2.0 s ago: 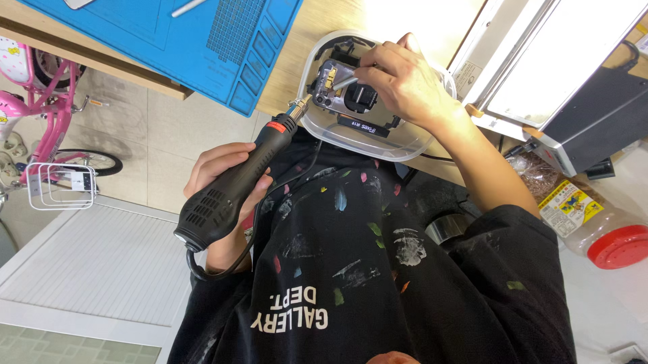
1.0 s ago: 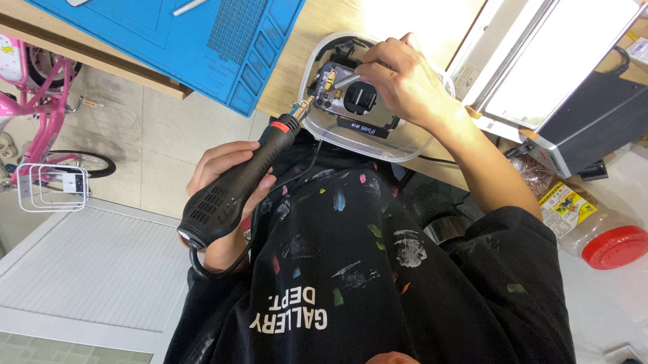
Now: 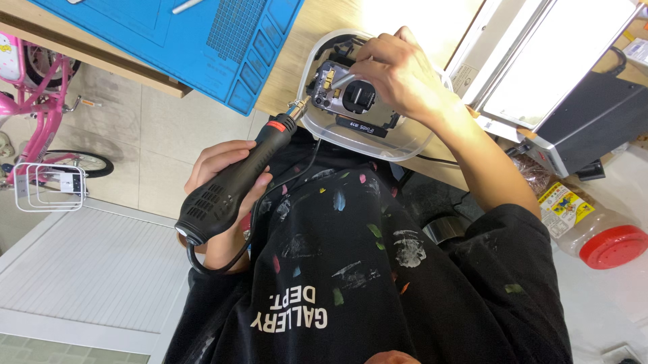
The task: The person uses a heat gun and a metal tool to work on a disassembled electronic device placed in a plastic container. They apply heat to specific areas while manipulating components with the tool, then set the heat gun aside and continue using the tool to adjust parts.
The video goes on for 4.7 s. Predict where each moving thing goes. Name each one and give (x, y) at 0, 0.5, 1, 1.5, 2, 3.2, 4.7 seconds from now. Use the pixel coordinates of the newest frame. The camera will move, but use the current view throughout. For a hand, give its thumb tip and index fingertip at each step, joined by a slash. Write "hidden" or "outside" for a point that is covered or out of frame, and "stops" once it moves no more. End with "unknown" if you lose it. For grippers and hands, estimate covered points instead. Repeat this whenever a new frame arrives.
black heat gun: (240, 174) (241, 175) (234, 177) (232, 184) (236, 170) (249, 147) (254, 136)
slim metal knife tool: (353, 77) (353, 78) (361, 49) (398, 58) (461, 43) (419, 31) (387, 5)
left hand: (273, 172)/(246, 151) (275, 174)/(245, 154) (271, 174)/(241, 154) (266, 175)/(235, 161) (273, 165)/(243, 145) (287, 143)/(253, 119) (290, 135)/(261, 109)
right hand: (361, 79)/(355, 72) (357, 77)/(356, 76) (361, 69)/(349, 60) (396, 49)/(402, 39) (427, 67)/(433, 70) (429, 24)/(444, 0) outside

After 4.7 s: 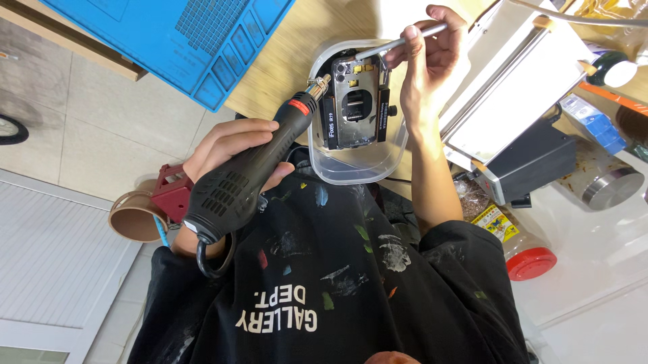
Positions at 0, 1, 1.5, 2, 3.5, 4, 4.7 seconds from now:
slim metal knife tool: (398, 42) (394, 61) (383, 62) (387, 67) (390, 67) (392, 65) (387, 61)
right hand: (411, 30)/(431, 11) (401, 50)/(427, 25) (396, 50)/(429, 12) (396, 61)/(417, 34) (406, 56)/(442, 25) (408, 52)/(435, 18) (402, 48)/(429, 13)

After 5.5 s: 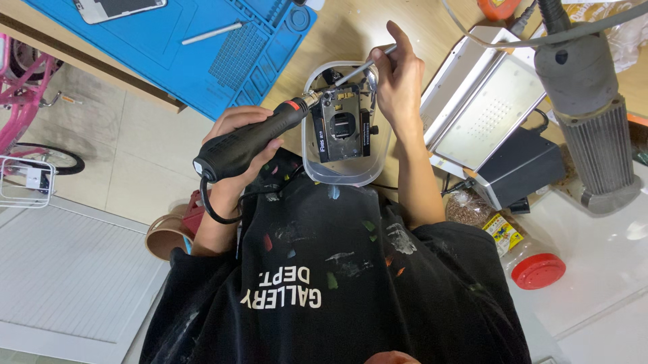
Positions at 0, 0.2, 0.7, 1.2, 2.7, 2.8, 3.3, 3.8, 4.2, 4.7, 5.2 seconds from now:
black heat gun: (252, 138) (252, 138) (250, 138) (250, 138) (246, 136) (246, 136) (244, 138) (245, 139) (244, 141) stops
slim metal knife tool: (364, 67) (369, 66) (373, 71) (368, 71) (346, 64) (345, 63) (354, 69) (374, 96) (355, 101) (352, 100) (389, 113)
left hand: (283, 138)/(263, 118) (283, 138)/(264, 118) (281, 137)/(260, 118) (281, 138)/(260, 118) (277, 135)/(256, 116) (275, 136)/(255, 116) (273, 137)/(252, 117) (274, 136)/(255, 118) (275, 140)/(253, 120) (273, 141)/(252, 123) (269, 141)/(248, 122)
right hand: (377, 52)/(391, 23) (380, 51)/(402, 17) (385, 60)/(406, 29) (376, 59)/(387, 33) (352, 47)/(350, 30) (351, 47)/(347, 31) (358, 53)/(363, 32) (385, 93)/(399, 71) (366, 100)/(372, 83) (363, 99)/(367, 81) (403, 108)/(418, 97)

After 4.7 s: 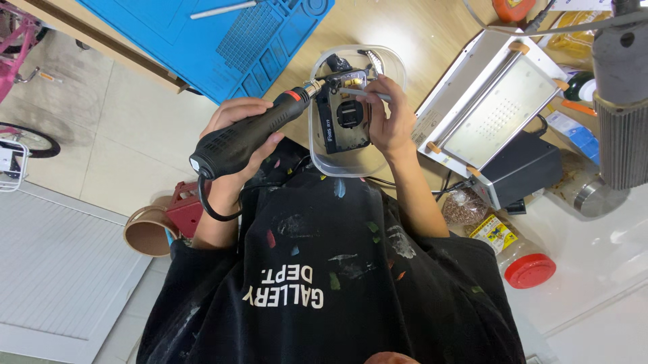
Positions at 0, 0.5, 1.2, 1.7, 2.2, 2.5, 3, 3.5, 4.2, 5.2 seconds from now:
black heat gun: (252, 131) (250, 131) (246, 119) (291, 121) (507, 248) (532, 260) (511, 221) (528, 213) (518, 218) (518, 218)
slim metal knife tool: (363, 93) (400, 108) (405, 117) (435, 166) (443, 275) (437, 321) (450, 319) (456, 304) (475, 300) (476, 299)
left hand: (284, 130)/(263, 110) (280, 131)/(258, 109) (267, 128)/(240, 103) (295, 134)/(270, 112) (455, 261)/(467, 266) (488, 263)/(500, 268) (487, 220)/(505, 219) (482, 215)/(511, 210) (473, 182)/(512, 187) (481, 175)/(509, 174)
right hand: (374, 92)/(381, 74) (415, 103)/(431, 92) (404, 119)/(440, 115) (445, 176)/(457, 179) (461, 280)/(467, 268) (451, 329)/(458, 321) (465, 321)/(470, 314) (468, 303)/(472, 297) (488, 298)/(490, 289) (487, 298)/(488, 289)

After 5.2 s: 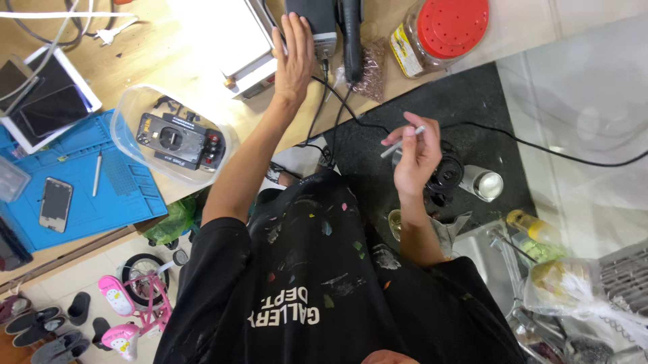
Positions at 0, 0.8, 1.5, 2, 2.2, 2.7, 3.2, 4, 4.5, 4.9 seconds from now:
slim metal knife tool: (402, 142) (201, 164) (123, 152) (129, 146) (131, 145) (134, 144) (130, 149) (173, 134) (180, 139) (160, 147)
left hand: (304, 40)/(300, 11) (179, 215)/(169, 215) (161, 201)/(147, 201) (159, 201)/(147, 202) (156, 202)/(145, 203) (156, 202)/(144, 203) (155, 203)/(142, 202) (149, 204)/(135, 202) (156, 199)/(144, 197) (157, 197)/(146, 195)
right hand: (409, 128)/(405, 117) (206, 163)/(191, 138) (143, 150)/(101, 145) (147, 143)/(105, 138) (148, 143)/(108, 135) (151, 142)/(113, 133) (144, 145)/(111, 141) (175, 140)/(172, 127) (184, 150)/(179, 146) (166, 147)/(154, 140)

